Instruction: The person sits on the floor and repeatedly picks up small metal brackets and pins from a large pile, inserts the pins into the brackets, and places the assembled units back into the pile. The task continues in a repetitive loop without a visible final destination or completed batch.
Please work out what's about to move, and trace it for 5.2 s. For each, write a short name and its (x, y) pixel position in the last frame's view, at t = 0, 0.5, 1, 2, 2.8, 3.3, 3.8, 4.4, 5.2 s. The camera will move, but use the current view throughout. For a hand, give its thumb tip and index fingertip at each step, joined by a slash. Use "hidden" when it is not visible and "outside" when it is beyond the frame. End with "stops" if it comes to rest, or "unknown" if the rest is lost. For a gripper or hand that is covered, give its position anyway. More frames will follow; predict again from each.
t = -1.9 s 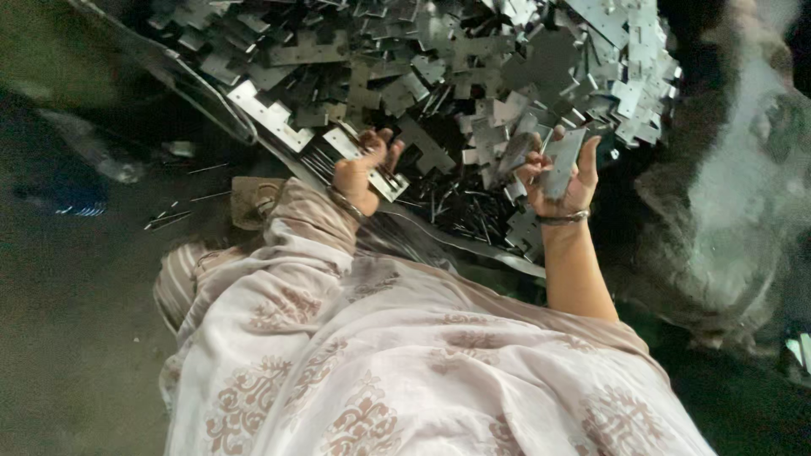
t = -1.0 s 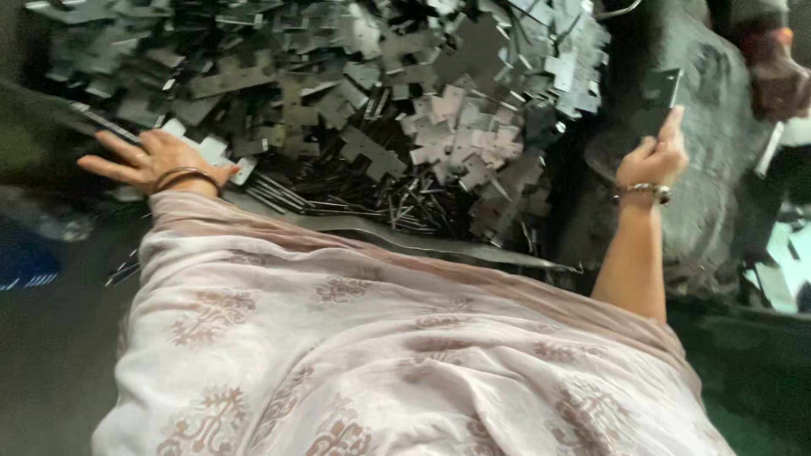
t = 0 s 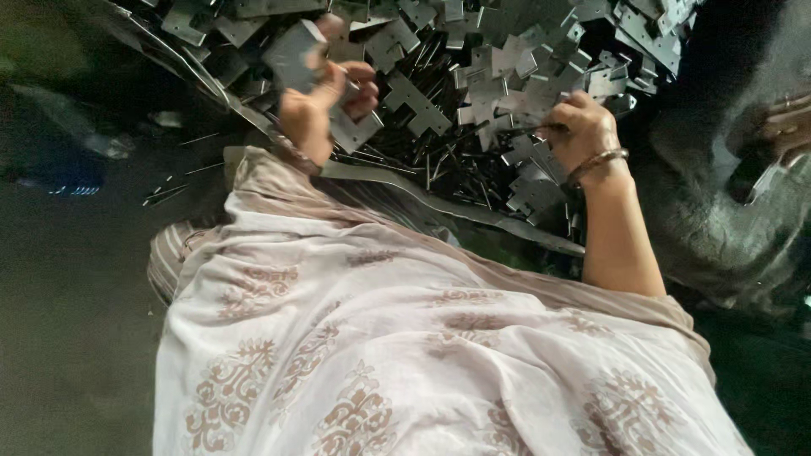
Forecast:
notched metal hinge plate: (294, 53) (468, 173) (453, 169) (755, 176) stops
notched metal hinge plate: (539, 128) (600, 111) (456, 169) (755, 176) stops
notched metal hinge plate: hidden hidden hidden (372, 82) (405, 108) (287, 92) (406, 124) outside (778, 189)
notched metal hinge plate: hidden hidden hidden hidden (512, 147) (519, 127) (410, 130) outside (778, 189)
left hand: (336, 70)/(354, 73) (459, 170)/(477, 160) (438, 122)/(465, 146) (364, 98)/(353, 70) (410, 107)/(413, 101) (289, 68)/(305, 72) (425, 108)/(437, 113) (327, 117)/(328, 89) (362, 121)/(350, 97)
right hand: (538, 135)/(548, 124) (608, 143)/(608, 120) (465, 192)/(463, 149) (460, 135)/(444, 105) (529, 155)/(529, 135) (523, 115)/(523, 96) (439, 165)/(413, 131) (791, 219)/outside (472, 121)/(481, 83)

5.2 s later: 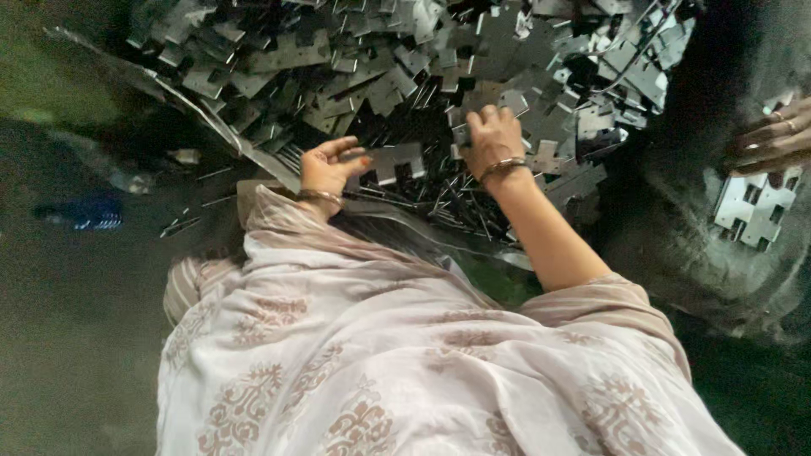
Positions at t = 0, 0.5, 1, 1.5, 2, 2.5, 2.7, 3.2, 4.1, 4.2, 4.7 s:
notched metal hinge plate: (387, 162) (395, 138) (382, 162) (386, 146) (431, 188) (584, 172) (780, 198) (771, 210) hidden hidden hidden
notched metal hinge plate: hidden (542, 173) (530, 156) (477, 169) (434, 187) (584, 172) (780, 198) (771, 210) hidden hidden hidden
notched metal hinge plate: hidden hidden hidden hidden hidden hidden hidden hidden (321, 141) (334, 136) (372, 163)
left hand: (362, 158)/(352, 137) (403, 162)/(403, 133) (397, 161)/(397, 160) (390, 141)/(388, 134) (411, 139)/(431, 151) (367, 146)/(358, 117) (354, 138)/(340, 117) (359, 142)/(349, 128) (350, 163)/(336, 145) (354, 171)/(342, 151) (388, 179)/(386, 145)
right hand: (465, 155)/(471, 119) (555, 171)/(570, 147) (545, 182)/(546, 158) (485, 200)/(484, 165) (440, 213)/(431, 177) (590, 201)/(594, 169) (755, 201)/outside (804, 216)/(807, 227) (536, 172)/(558, 158) (563, 165)/(581, 158) (556, 222)/(575, 183)

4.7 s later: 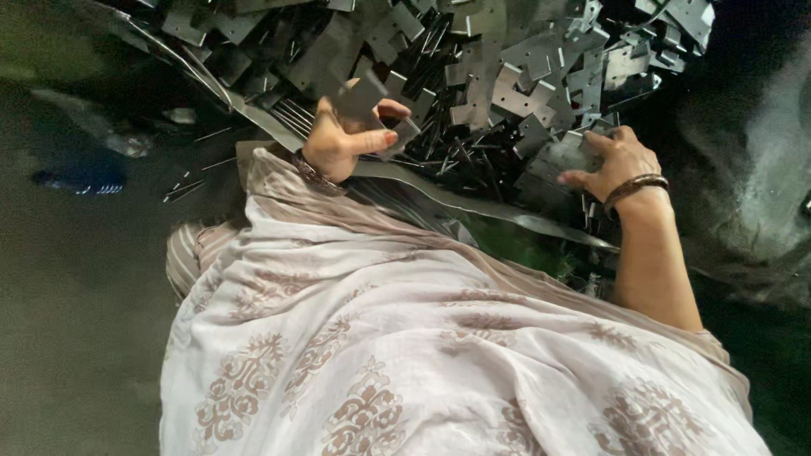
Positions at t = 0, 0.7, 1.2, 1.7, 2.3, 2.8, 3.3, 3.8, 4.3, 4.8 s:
notched metal hinge plate: (375, 114) (478, 133) (470, 138) outside (783, 137) hidden hidden hidden hidden hidden
notched metal hinge plate: (566, 155) (597, 116) (473, 138) outside (783, 137) hidden hidden hidden hidden hidden
notched metal hinge plate: hidden hidden hidden hidden (187, 68) (232, 70) (349, 108) (312, 103) (414, 105) outside
notched metal hinge plate: hidden hidden hidden hidden hidden (454, 86) (535, 67) (499, 87) (420, 93) outside
left hand: (391, 137)/(388, 98) (488, 136)/(496, 129) (444, 107)/(467, 111) (403, 111)/(415, 91) (143, 95)/(182, 76) (300, 86)/(293, 63) (366, 124)/(370, 112) (338, 87)/(340, 72) (428, 108)/(415, 93) (331, 85)/(304, 69)
right hand: (568, 180)/(590, 138) (593, 146)/(599, 124) (469, 185)/(473, 138) (799, 160)/outside (475, 123)/(477, 39) (474, 89)/(480, 23) (563, 73)/(571, 61) (512, 71)/(511, 56) (464, 133)/(451, 101) (797, 147)/outside

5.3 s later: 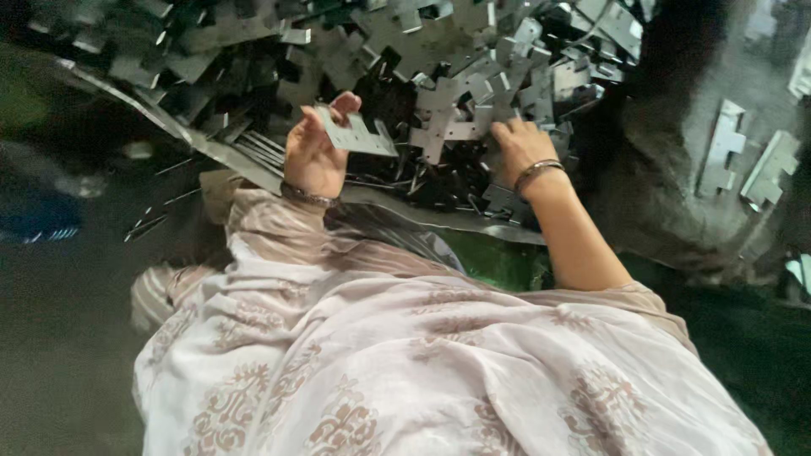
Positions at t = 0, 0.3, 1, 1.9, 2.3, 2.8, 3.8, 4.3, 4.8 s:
notched metal hinge plate: (355, 132) (344, 109) (346, 142) (734, 125) (728, 139) (728, 139) hidden hidden hidden
notched metal hinge plate: hidden hidden (518, 108) (734, 125) (728, 139) (728, 139) hidden hidden hidden
notched metal hinge plate: hidden hidden hidden (347, 128) (365, 108) (356, 118) (272, 126) (386, 136) (712, 115)
notched metal hinge plate: hidden hidden hidden hidden hidden hidden (487, 117) (401, 136) (712, 115)
left hand: (306, 111)/(327, 112) (361, 113)/(354, 102) (358, 119)/(367, 108) (344, 160)/(320, 125) (366, 132)/(359, 119) (355, 125)/(353, 113) (269, 85)/(289, 87) (385, 129)/(378, 120) (308, 167)/(292, 135)
right hand: (497, 161)/(496, 125) (504, 157)/(506, 117) (533, 98)/(547, 67) (720, 134)/(759, 100) (547, 132)/(563, 93) (498, 134)/(475, 95) (495, 139)/(505, 114) (426, 165)/(423, 122) (681, 141)/(723, 107)

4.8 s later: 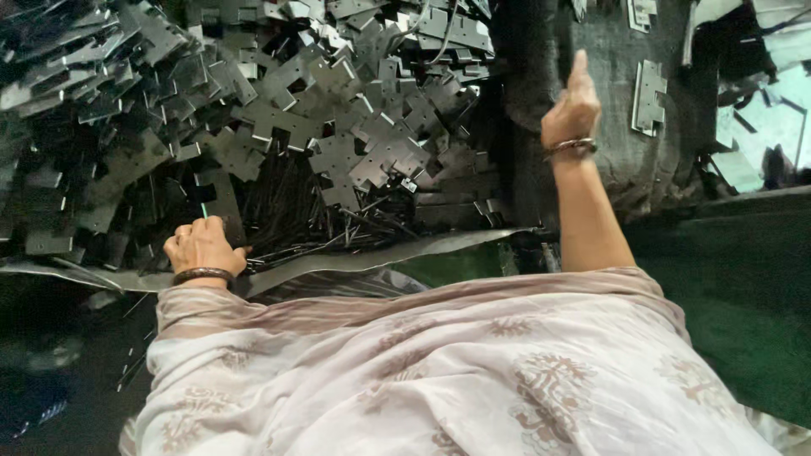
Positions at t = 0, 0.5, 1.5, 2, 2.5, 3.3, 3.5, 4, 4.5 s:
notched metal hinge plate: (570, 70) (596, 101) hidden hidden hidden hidden hidden hidden hidden
notched metal hinge plate: (570, 70) (596, 101) hidden hidden hidden hidden hidden hidden hidden
notched metal hinge plate: (218, 203) (244, 205) (249, 195) (186, 234) (288, 171) (619, 63) (613, 91) (613, 91) hidden
notched metal hinge plate: hidden hidden (385, 123) (358, 121) (291, 169) (619, 63) (613, 91) (613, 91) hidden
left hand: (245, 249)/(217, 227) (235, 200)/(237, 194) (255, 206)/(253, 199) (175, 204)/(182, 194) (297, 170)/(286, 156) (261, 169)/(260, 163) (258, 172)/(258, 168) (212, 195)/(240, 179) (248, 213)/(248, 206)
right hand: (566, 97)/(583, 56) (446, 139)/(437, 109) (409, 131)/(395, 102) (381, 122)/(379, 108) (334, 184)/(307, 152) (609, 83)/(632, 46) (471, 111)/(478, 85) (414, 153)/(415, 112) (412, 148)/(420, 122)

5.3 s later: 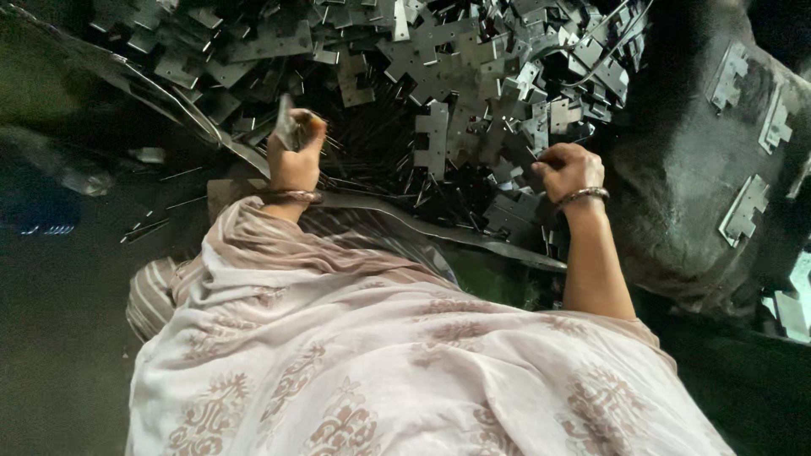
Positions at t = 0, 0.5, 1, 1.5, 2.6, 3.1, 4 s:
notched metal hinge plate: (286, 124) (383, 160) (400, 145) (735, 130) hidden hidden hidden
notched metal hinge plate: hidden (473, 158) (403, 148) (735, 130) hidden hidden hidden
notched metal hinge plate: hidden hidden hidden hidden (365, 132) (336, 83) (448, 126)
left hand: (320, 121)/(318, 124) (363, 137)/(391, 130) (422, 154)/(413, 137) (364, 124)/(360, 90) (348, 141)/(346, 136) (326, 101)/(320, 95) (402, 107)/(387, 78)
right hand: (540, 163)/(548, 154) (494, 152)/(499, 144) (432, 184)/(421, 150) (701, 159)/(728, 138) (453, 117)/(472, 91) (458, 118)/(463, 99) (465, 144)/(460, 107)

